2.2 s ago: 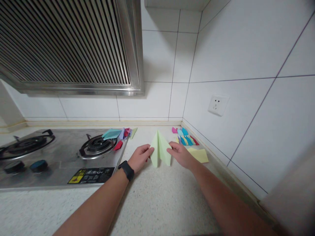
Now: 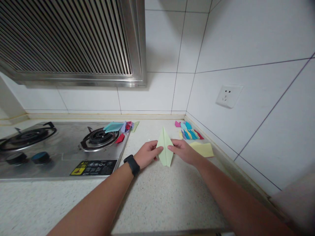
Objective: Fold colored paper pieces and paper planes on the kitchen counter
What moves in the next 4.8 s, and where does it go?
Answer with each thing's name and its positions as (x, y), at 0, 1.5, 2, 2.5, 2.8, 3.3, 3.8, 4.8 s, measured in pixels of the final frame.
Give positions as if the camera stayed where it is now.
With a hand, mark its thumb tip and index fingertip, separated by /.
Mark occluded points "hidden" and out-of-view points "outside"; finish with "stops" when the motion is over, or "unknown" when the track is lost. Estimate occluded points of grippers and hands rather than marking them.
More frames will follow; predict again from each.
light green paper plane: (165, 147) (165, 150) (165, 149) (168, 147) (163, 146) (161, 144) (163, 154) (166, 160)
left hand: (164, 148)/(167, 149) (165, 149)/(168, 149) (164, 147)/(166, 147) (157, 139)/(159, 137) (158, 140)/(161, 140) (156, 139)/(157, 141) (158, 142)/(159, 145) (164, 148)/(165, 149)

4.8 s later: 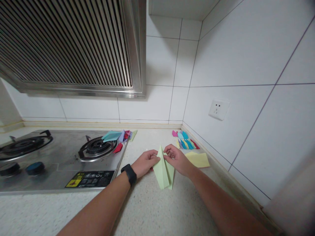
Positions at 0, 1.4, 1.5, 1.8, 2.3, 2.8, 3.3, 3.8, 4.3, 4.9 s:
light green paper plane: (163, 170) (163, 165) (161, 164) (161, 157) (160, 146) (160, 144) (161, 144) stops
left hand: (162, 158)/(162, 159) (154, 156)/(159, 149) (156, 156)/(160, 148) (156, 157)/(160, 153) (159, 157)/(157, 159) (161, 160)/(160, 159) (161, 160)/(158, 162) (160, 156)/(157, 158) stops
right hand: (164, 156)/(165, 153) (167, 153)/(164, 149) (170, 155)/(164, 149) (165, 161)/(161, 154) (162, 157)/(160, 158) (163, 154)/(164, 158) (162, 158)/(162, 158) (165, 154)/(164, 154) (163, 156)/(163, 156) (166, 152)/(167, 155)

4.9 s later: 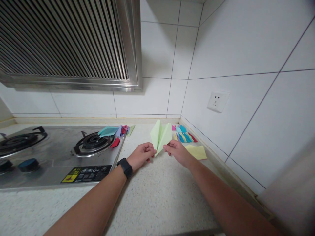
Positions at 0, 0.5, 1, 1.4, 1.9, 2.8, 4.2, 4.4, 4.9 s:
light green paper plane: (160, 136) (166, 140) (164, 139) (164, 140) (164, 140) (163, 142) (162, 141) stops
left hand: (158, 151)/(154, 152) (157, 151)/(155, 150) (151, 144)/(151, 143) (149, 141)/(149, 141) (148, 141)/(150, 139) (149, 142)/(151, 140) (146, 140)/(149, 138) stops
right hand: (164, 146)/(165, 149) (173, 137)/(173, 135) (174, 137)/(174, 135) (174, 137)/(175, 136) (173, 136)/(174, 138) (174, 137)/(173, 138) (171, 140)/(173, 143) stops

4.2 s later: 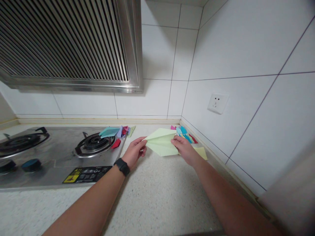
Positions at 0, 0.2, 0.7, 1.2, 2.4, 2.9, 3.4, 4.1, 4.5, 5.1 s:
light green paper plane: (162, 142) (162, 141) (161, 141) (161, 142) (168, 144) (176, 152) (192, 152) (188, 155) (196, 152) (196, 152)
left hand: (147, 140)/(150, 138) (146, 140)/(149, 137) (147, 139)/(149, 140) (148, 141)/(151, 140) (150, 145)/(152, 143) (161, 157)/(167, 147) (157, 155)/(165, 149) (156, 156)/(162, 155) (154, 155)/(159, 154) (138, 143)/(139, 143)
right hand: (171, 141)/(173, 144) (172, 141)/(172, 143) (172, 140)/(172, 143) (172, 141)/(169, 140) (176, 139)/(171, 136) (180, 145)/(176, 146) (196, 143)/(193, 146) (188, 151)/(185, 150) (182, 144)/(180, 144) (173, 152)/(170, 154)

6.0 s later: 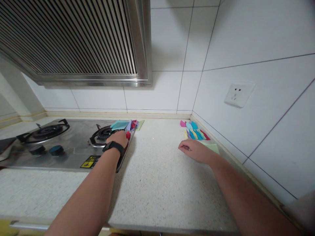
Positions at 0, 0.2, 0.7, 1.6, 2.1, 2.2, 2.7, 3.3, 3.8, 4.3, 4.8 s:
small red folded paper: (128, 135) (132, 134) (162, 139) (166, 150) (167, 149) (167, 149) (167, 148) (167, 151) (169, 146) (169, 147) (168, 142)
left hand: (128, 138)/(125, 138) (133, 137)/(130, 136) (159, 144)/(159, 142) (165, 148)/(167, 147) (165, 149)/(166, 150) (164, 149)/(165, 150) (165, 148)/(164, 150) (166, 149)/(165, 151) (166, 148)/(168, 147) (166, 149)/(169, 149) (163, 144)/(165, 140)
right hand: (181, 149)/(180, 150) (181, 148)/(180, 151) (181, 146)/(178, 145) (175, 148)/(174, 149) (174, 150)/(173, 151) (174, 150)/(173, 151) (171, 150)/(170, 150) (171, 151)/(170, 153) (172, 147)/(173, 148) (171, 148)/(172, 150) (175, 143)/(175, 144)

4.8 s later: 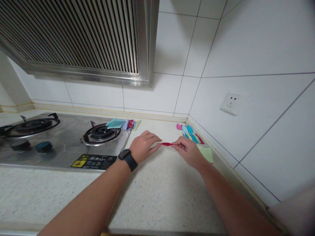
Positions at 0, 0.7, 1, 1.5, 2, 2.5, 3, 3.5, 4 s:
left hand: (161, 146)/(163, 142) (161, 146)/(162, 147) (163, 148)/(163, 148) (163, 149)/(163, 149) (160, 145)/(162, 143) (162, 149)/(163, 145) (162, 148)/(164, 146) (163, 147)/(164, 146) (163, 148)/(166, 148)
right hand: (173, 145)/(173, 147) (169, 149)/(167, 148) (168, 149)/(166, 149) (167, 151)/(166, 151) (174, 143)/(171, 146) (173, 144)/(172, 145) (174, 142)/(172, 144) (169, 147)/(168, 145) (169, 147)/(167, 147)

